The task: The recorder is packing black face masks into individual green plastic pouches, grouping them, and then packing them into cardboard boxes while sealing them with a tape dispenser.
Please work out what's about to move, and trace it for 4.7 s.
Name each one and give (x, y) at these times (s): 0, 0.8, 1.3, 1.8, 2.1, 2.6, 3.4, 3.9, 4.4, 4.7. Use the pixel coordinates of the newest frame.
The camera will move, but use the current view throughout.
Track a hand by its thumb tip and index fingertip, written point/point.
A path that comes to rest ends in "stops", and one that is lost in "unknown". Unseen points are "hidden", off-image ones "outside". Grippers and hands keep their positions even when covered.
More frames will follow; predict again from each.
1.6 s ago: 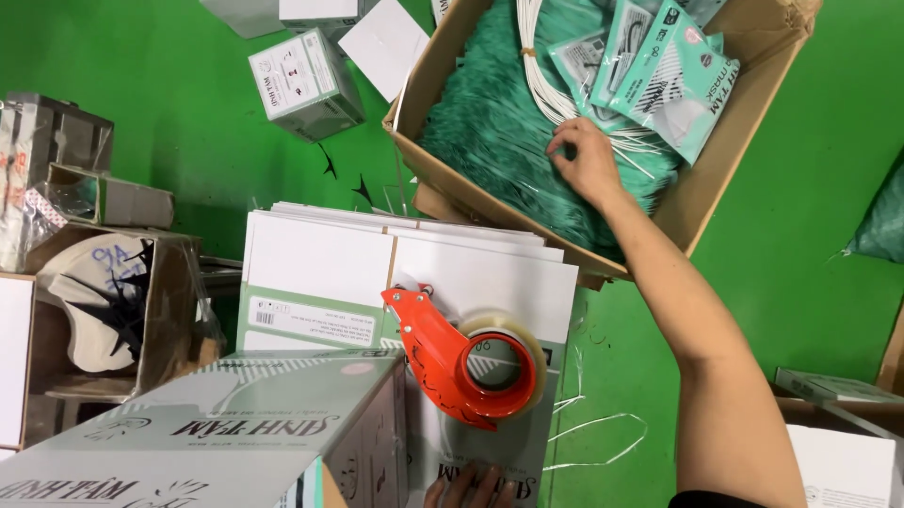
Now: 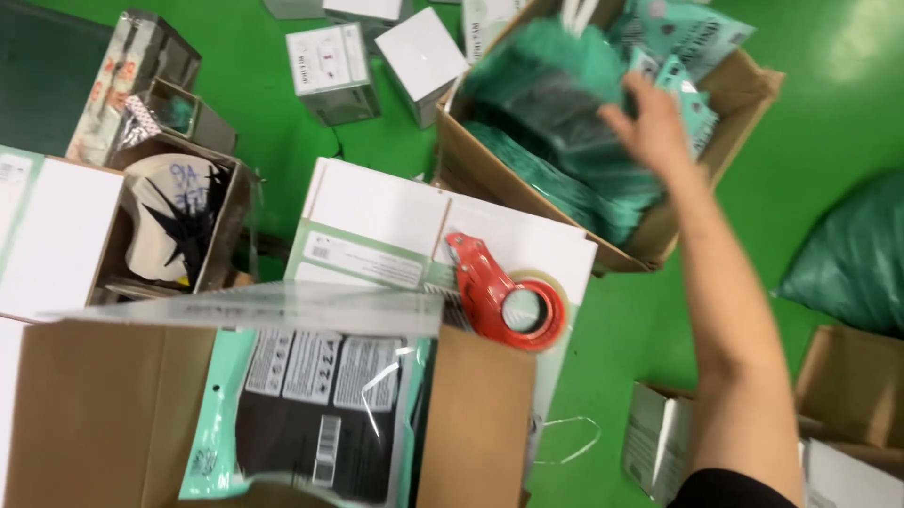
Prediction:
bundle of empty green pouches: (551, 102) outside outside outside outside outside outside outside outside outside
right hand: (602, 113)/(621, 87) outside outside outside outside outside outside outside outside outside

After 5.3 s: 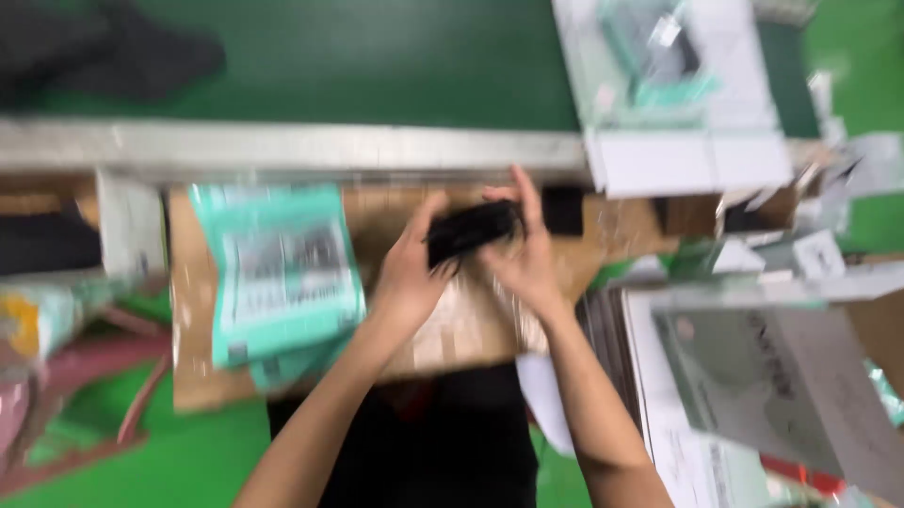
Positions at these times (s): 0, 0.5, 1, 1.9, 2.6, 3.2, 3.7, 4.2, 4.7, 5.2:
stack of black face masks: (473, 230) (473, 243) (245, 447) (212, 411) (299, 356) (432, 293) (335, 256) (366, 312) (334, 379) (392, 308)
green plastic pouch: hidden hidden hidden hidden hidden hidden hidden (206, 303) (245, 350) (310, 273)
left hand: (453, 262)/(440, 207) (465, 266)/(446, 231) (227, 482)/(223, 444) (184, 438)/(193, 398) (262, 389)/(257, 344) (404, 326)/(376, 270) (194, 332)/(168, 297) (241, 346)/(243, 339) (257, 346)/(251, 350) (358, 331)/(354, 305)
right hand: (476, 252)/(521, 172) (471, 275)/(489, 211) (5, 271)/outside outside (348, 361)/(360, 294) (445, 311)/(446, 283) (364, 251)/(361, 257) (382, 288)/(373, 282) (340, 346)/(353, 335) (408, 303)/(439, 272)

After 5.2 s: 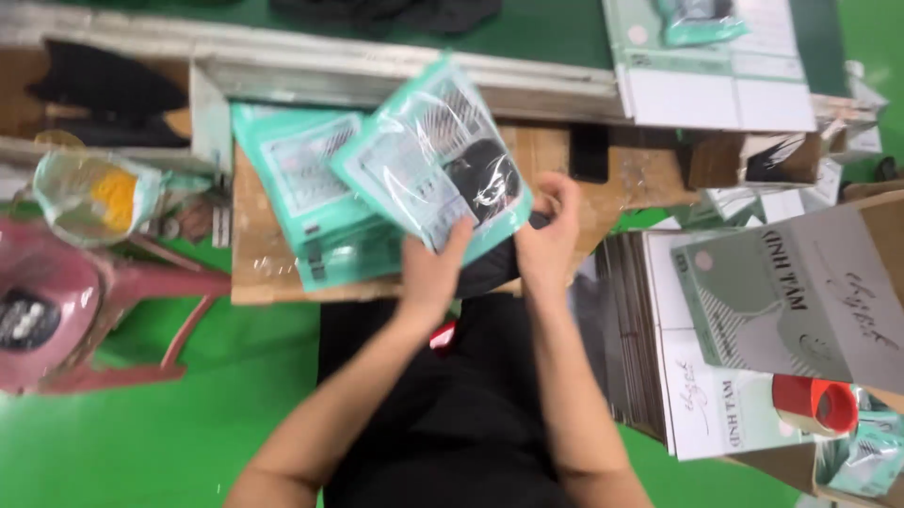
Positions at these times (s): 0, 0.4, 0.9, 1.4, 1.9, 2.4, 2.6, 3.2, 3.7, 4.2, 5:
bundle of empty green pouches: (318, 190) (318, 190) (318, 190) (318, 190) (318, 190) (361, 187) (372, 190) (421, 188) stops
stack of black face masks: (487, 212) (522, 172) (582, 201) (582, 231) (571, 235) (571, 200) stops
green plastic pouch: (431, 158) (496, 159) (597, 187) (605, 204) (588, 213) (591, 185) stops
stack of black face masks: hidden hidden outside outside outside outside outside outside outside (530, 179) (463, 180)
left hand: (458, 224)/(453, 206) (517, 229)/(494, 218) (611, 197)/(613, 156) (559, 168)/(561, 164) (580, 186)/(576, 181) (328, 180)/(287, 148) (343, 181)/(294, 148) (395, 49)/outside (475, 33)/outside (500, 252)/(468, 170) (370, 203)/(374, 196)
right hand: (502, 210)/(533, 186) (538, 226)/(529, 222) (602, 220)/(616, 191) (646, 187)/(646, 182) (609, 201)/(607, 194) (460, 175)/(457, 162) (417, 194)/(427, 173) (574, 162)/(586, 132) (548, 170)/(550, 141) (503, 231)/(518, 192) (481, 191)/(476, 179)

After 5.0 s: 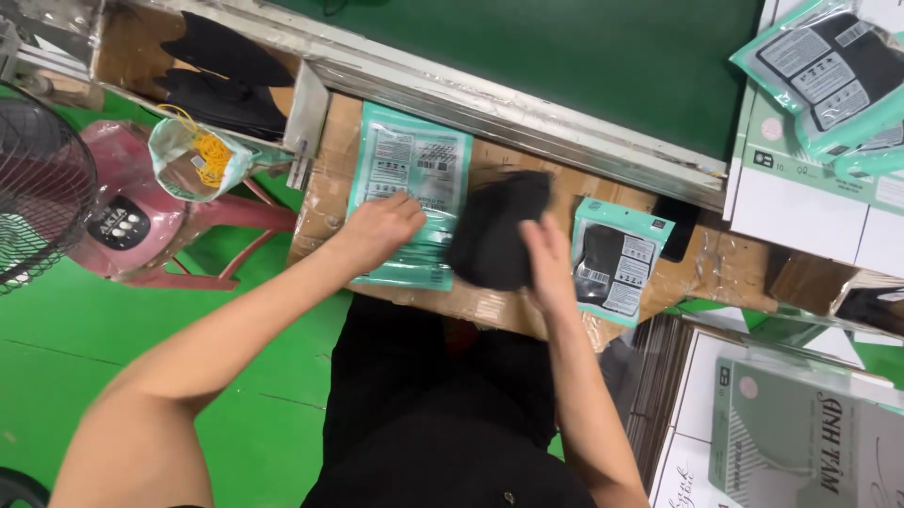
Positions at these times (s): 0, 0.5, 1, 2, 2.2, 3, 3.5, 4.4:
stack of black face masks: (497, 230) (502, 278) (598, 312) (636, 385) (615, 390) (597, 366) (632, 280) (632, 280)
green plastic pouch: (410, 176) (487, 207) (562, 249) (673, 377) (637, 384) (625, 356) (651, 292) (651, 292)
stack of black face masks: hidden hidden (338, 80) (338, 80) (338, 80) (338, 80) (338, 80) (575, 16)
left hand: (404, 225)/(409, 220) (471, 242)/(471, 233) (547, 292)/(541, 271) (602, 316)/(607, 306) (582, 301)/(586, 304) (592, 313)/(595, 304) (476, 81)/outside (541, 96)/outside
right hand: (527, 226)/(526, 209) (509, 263)/(523, 257) (590, 290)/(629, 265) (692, 356)/(716, 341) (678, 332)/(672, 331) (630, 324)/(625, 309) (663, 186)/(703, 162) (540, 68)/outside

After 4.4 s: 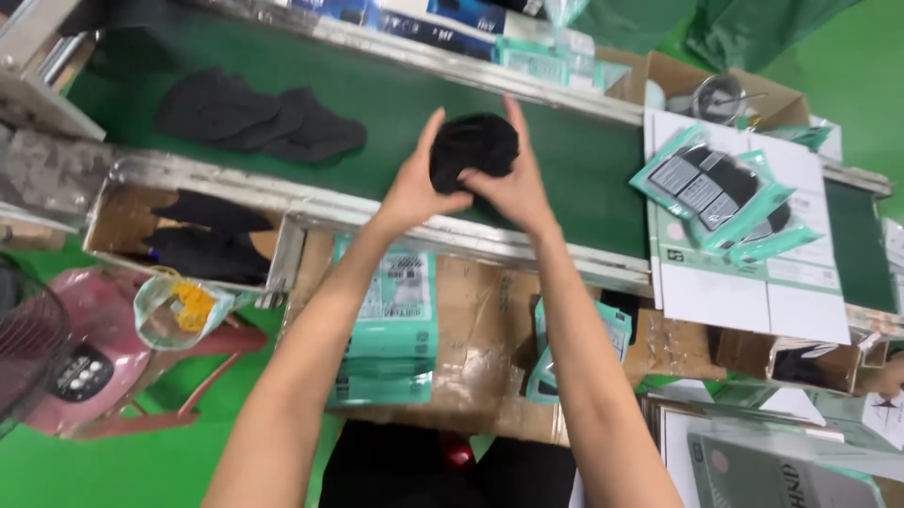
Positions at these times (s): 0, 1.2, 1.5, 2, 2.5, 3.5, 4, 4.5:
green plastic pouch: (585, 339) (585, 339) (585, 339) (585, 339) (585, 339) (585, 339) (585, 339) (553, 325)
green plastic pouch: (582, 346) (582, 346) (582, 346) (582, 346) (582, 346) (582, 346) (582, 346) (555, 331)
stack of black face masks: (473, 152) (443, 363) (483, 346) (499, 322) (525, 285) (543, 422) (586, 387) (530, 335)
green plastic pouch: hidden (409, 296) (448, 266) (459, 269) (502, 268) (541, 405) (593, 375) (530, 326)
green plastic pouch: hidden hidden (416, 324) (416, 324) (416, 324) (416, 324) (414, 309) (329, 320)
left hand: (467, 201)/(432, 108) (411, 319)/(412, 316) (466, 357)/(462, 347) (473, 331)/(463, 315) (498, 370)/(502, 363) (505, 359)/(502, 360) (490, 365)/(485, 321) (352, 373)/(372, 343)
right hand: (461, 182)/(510, 99) (454, 336)/(468, 335) (492, 331)/(497, 316) (500, 355)/(492, 354) (526, 341)/(515, 345) (604, 361)/(603, 358) (611, 366)/(612, 350) (541, 323)/(575, 306)

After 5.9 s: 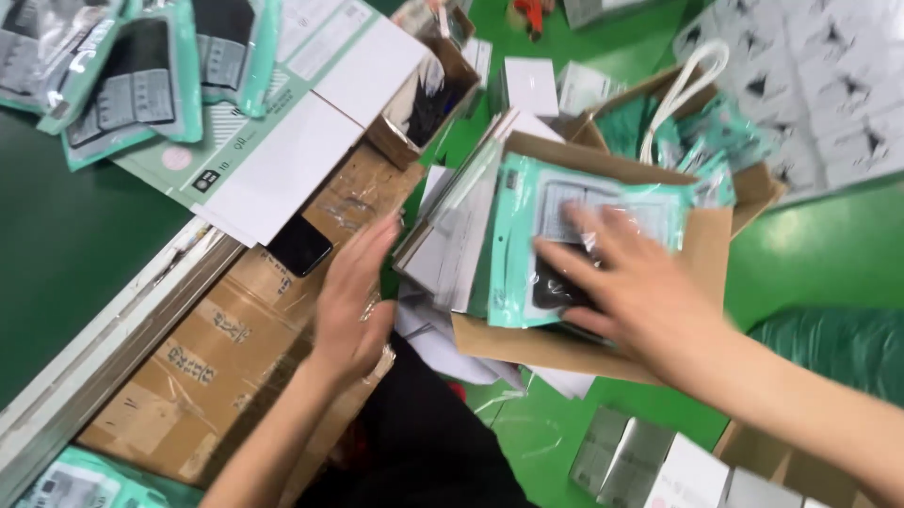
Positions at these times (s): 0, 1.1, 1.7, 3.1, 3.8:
white and green printed cardboard box: (586, 261) (538, 262) (520, 241) (520, 235) (501, 255)
red tape dispenser: (626, 239) (626, 239) (626, 239) (727, 167) (644, 238)
left hand: (399, 295)/(402, 237) (561, 281)/(590, 235) (481, 262)/(474, 187) (467, 241)/(476, 187) (546, 203)/(542, 221)
right hand: (564, 307)/(543, 229) (578, 177)/(569, 152) (528, 139)/(526, 142) (769, 176)/(712, 178) (688, 238)/(663, 237)

